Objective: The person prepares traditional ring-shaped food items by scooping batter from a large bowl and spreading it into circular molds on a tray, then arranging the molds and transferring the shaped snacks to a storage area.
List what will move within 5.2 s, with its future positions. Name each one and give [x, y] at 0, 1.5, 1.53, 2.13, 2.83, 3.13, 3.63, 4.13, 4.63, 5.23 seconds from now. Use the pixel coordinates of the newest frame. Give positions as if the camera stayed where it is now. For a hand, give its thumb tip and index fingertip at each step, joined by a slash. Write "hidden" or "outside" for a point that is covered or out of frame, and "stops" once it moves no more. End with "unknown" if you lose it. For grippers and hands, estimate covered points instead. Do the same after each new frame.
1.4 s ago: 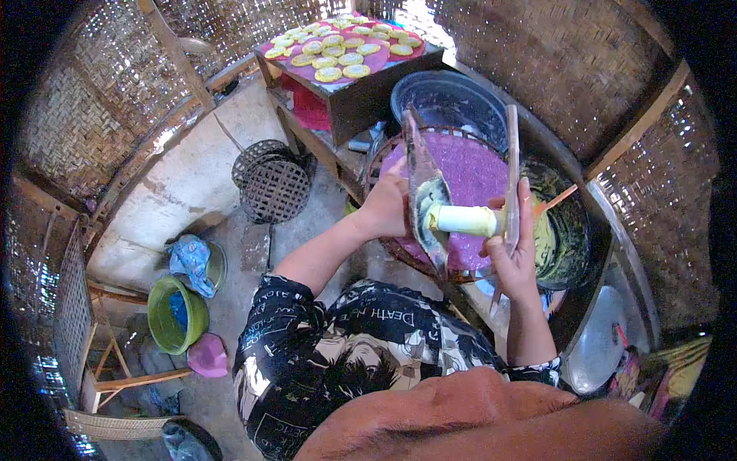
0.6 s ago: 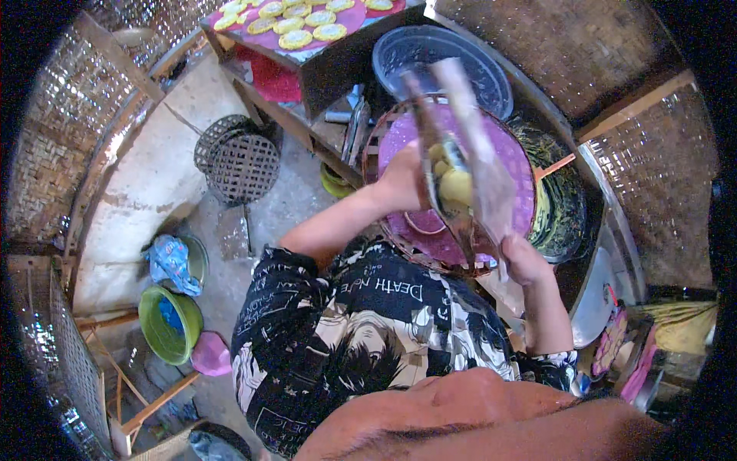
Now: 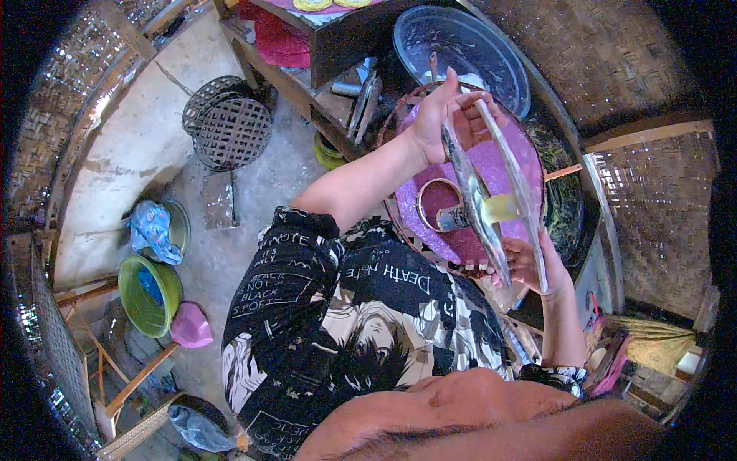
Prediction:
wooden dough press base with metal barrel: [472, 207] [464, 164] [469, 158] [357, 163] [352, 159] [355, 157] [350, 159] [353, 165] [343, 169] [362, 161]
wooden press plunger: [516, 198] [498, 166] [506, 159] [317, 135] [306, 138] [310, 137] [303, 138] [306, 145] [294, 152] [351, 141]
thin ring mold: [440, 205] [440, 205] [440, 205] [440, 205] [440, 205] [440, 205] [440, 206] [443, 204] [441, 178] [432, 159]
left hand: [444, 68]/[486, 98] [401, 32]/[462, 53] [424, 63]/[469, 69] [375, 139]/[372, 121] [381, 148]/[374, 127] [384, 148]/[377, 124] [377, 150]/[370, 130] [383, 154]/[374, 135] [369, 159]/[364, 138] [380, 146]/[372, 116]
right hand: [545, 225]/[494, 244] [516, 220]/[495, 203] [516, 215]/[495, 198] [450, 222]/[462, 178] unknown

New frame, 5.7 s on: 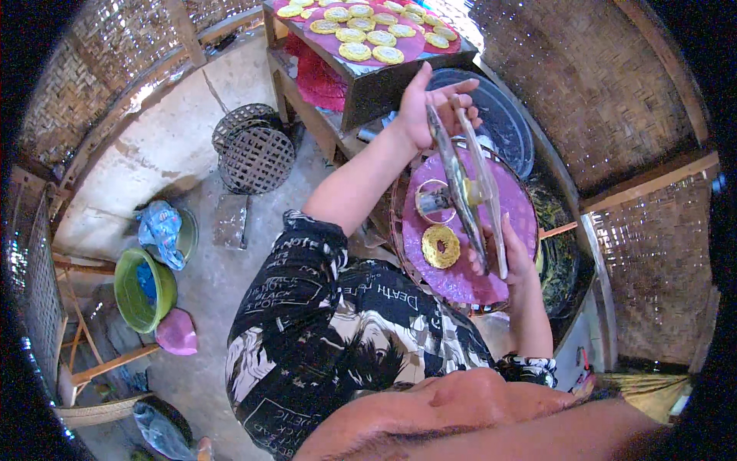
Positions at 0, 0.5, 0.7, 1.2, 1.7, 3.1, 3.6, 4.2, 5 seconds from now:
wooden dough press base with metal barrel: [456, 190] [452, 197] [448, 187] [458, 198] [449, 166] [335, 181] [339, 180] [335, 182] [351, 185]
wooden press plunger: [484, 188] [474, 191] [468, 181] [475, 195] [467, 167] [310, 159] [314, 158] [312, 163] [330, 160]
thin ring mold: [435, 202] [435, 202] [435, 202] [435, 202] [435, 202] [435, 202] [433, 203] [434, 198] [458, 175]
left hand: [430, 66]/[476, 84] [411, 89]/[449, 100] [404, 76]/[441, 88] [410, 98]/[439, 116] [395, 61]/[442, 77] [346, 164]/[336, 158] [351, 163]/[342, 151] [347, 163]/[343, 156] [352, 158]/[351, 147]
right hand: [510, 213]/[473, 231] [499, 208]/[479, 231] [489, 198]/[473, 224] [498, 216]/[492, 241] [487, 198]/[479, 215] [457, 203]/[448, 189] [455, 202]/[460, 202] [460, 197]/[463, 198] [478, 166]/[490, 163]

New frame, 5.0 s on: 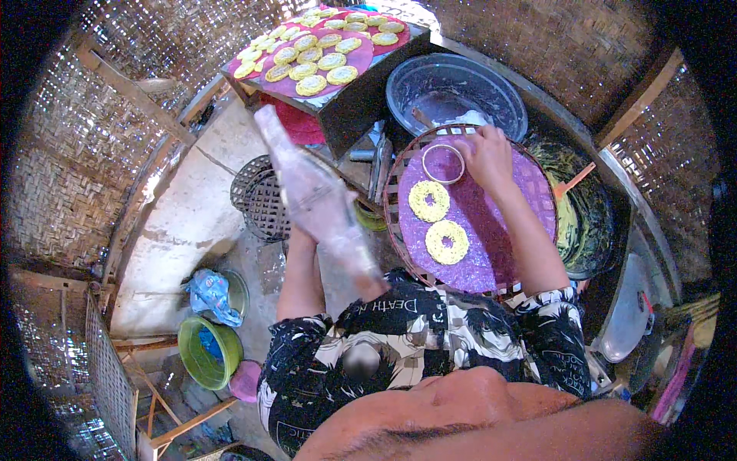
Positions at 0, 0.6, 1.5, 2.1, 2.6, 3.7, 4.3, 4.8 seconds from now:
wooden dough press base with metal barrel: [340, 213] [480, 217] [450, 172] [392, 148] [340, 206] [361, 172] [378, 162] [379, 169]
wooden press plunger: [313, 198] [507, 254] [609, 245] [502, 193] [415, 248] [421, 226] [437, 225] [435, 233]
thin ring mold: [443, 164] hidden hidden hidden [424, 159] stops
left hand: [332, 189]/[328, 179] [458, 207]/[462, 190] [460, 181]/[470, 156] [429, 184]/[428, 160] [346, 237]/[345, 218] [377, 192]/[383, 168] [398, 193]/[405, 166] [389, 202]/[400, 171]
right hand: [459, 147]/[471, 138] [484, 229]/[480, 211] [657, 288]/[664, 291] [520, 236]/[545, 224] [459, 301]/[469, 265] [484, 271]/[503, 261] [614, 296]/[619, 296] [577, 331]/[590, 314]

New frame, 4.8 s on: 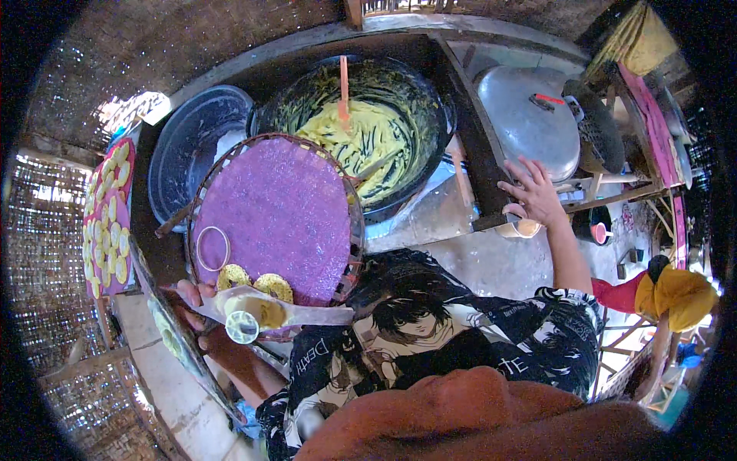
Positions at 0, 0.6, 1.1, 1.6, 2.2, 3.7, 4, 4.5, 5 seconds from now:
wooden dough press base with metal barrel: [169, 334] [162, 407] outside outside outside [216, 359] [198, 354] stops
wooden press plunger: [253, 313] [217, 379] [209, 447] outside outside hidden hidden hidden hidden
wooden batter spatula: [375, 168] [354, 182] [361, 139] [345, 151] [333, 163] [185, 265] [180, 322] [162, 311] [125, 303]
left hand: [197, 344]/[184, 311] [184, 415]/[160, 372] outside/[173, 447] outside/[180, 449] outside [203, 352]/[179, 340] [187, 348]/[168, 340] [185, 355]/[165, 350] [184, 357]/[167, 353]
right hand: [505, 211]/[504, 183] [359, 173]/[361, 164] [343, 108]/[356, 123] [343, 153]/[357, 149] [328, 161]/[347, 168] [188, 280]/[156, 278] [189, 362]/[175, 367] [170, 339]/[156, 325] [132, 316]/[112, 313]

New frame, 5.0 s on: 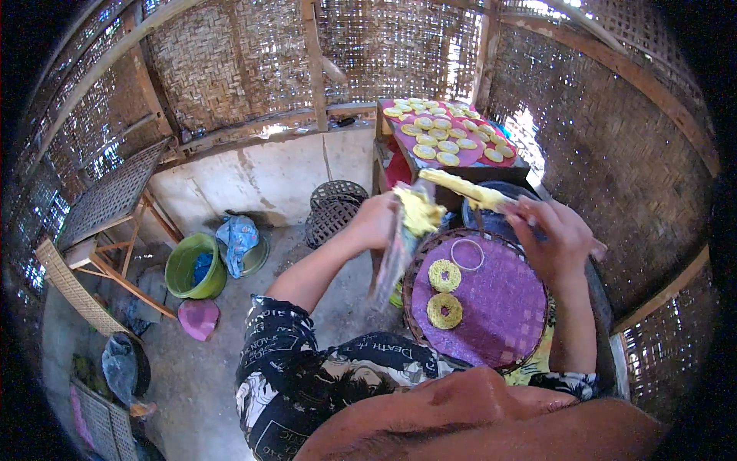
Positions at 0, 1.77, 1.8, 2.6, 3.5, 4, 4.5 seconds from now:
wooden dough press base with metal barrel: [402, 236] [397, 239] [394, 241] [412, 214] [393, 196] [370, 202] [347, 196]
wooden press plunger: hidden hidden hidden hidden [416, 243] [379, 279] [394, 251]
wooden batter spatula: [501, 204] [476, 250] [475, 252] [447, 199] [452, 226] [429, 266] [445, 299]
left hand: [404, 224]/[400, 204] [402, 234]/[402, 216] [399, 236]/[400, 219] [415, 205]/[412, 189] [408, 195]/[417, 179] [350, 231]/[366, 230] [350, 212]/[357, 209]
right hand: [515, 220]/[524, 207] [444, 252]/[443, 240] [448, 252]/[445, 241] [467, 224]/[470, 216] [475, 252]/[481, 243] [446, 279]/[452, 270] [457, 320]/[461, 313]

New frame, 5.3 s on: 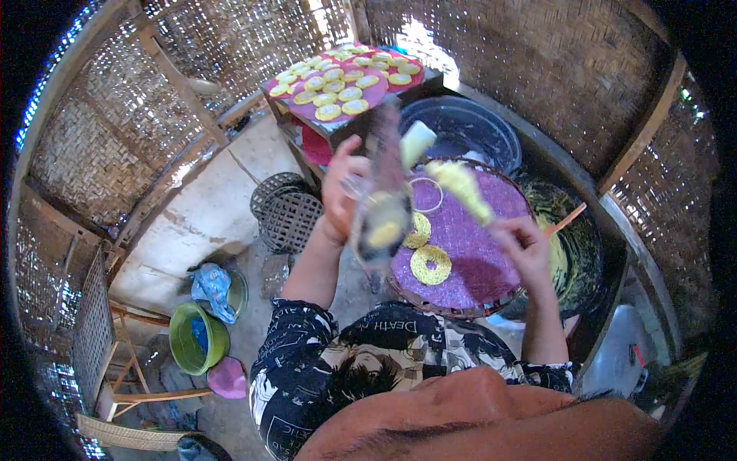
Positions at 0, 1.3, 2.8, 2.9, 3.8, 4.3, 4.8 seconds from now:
wooden dough press base with metal barrel: [383, 213] [409, 201] [457, 195] [460, 195] [463, 189] [439, 183] [399, 176]
wooden press plunger: [412, 144] [469, 201] [495, 180] [496, 182] [481, 175] [458, 175] [401, 161]
left hand: [358, 177]/[363, 173] [414, 212]/[426, 183] [442, 123]/[463, 100] [442, 115]/[463, 104] [421, 109]/[437, 120] [393, 102]/[422, 112] [404, 165]/[413, 165]
right hand: [503, 235]/[502, 226] [463, 210]/[504, 157] [529, 194]/[484, 225] [530, 196]/[490, 227] [500, 200]/[494, 213] [473, 203]/[471, 207] [466, 196]/[469, 200]

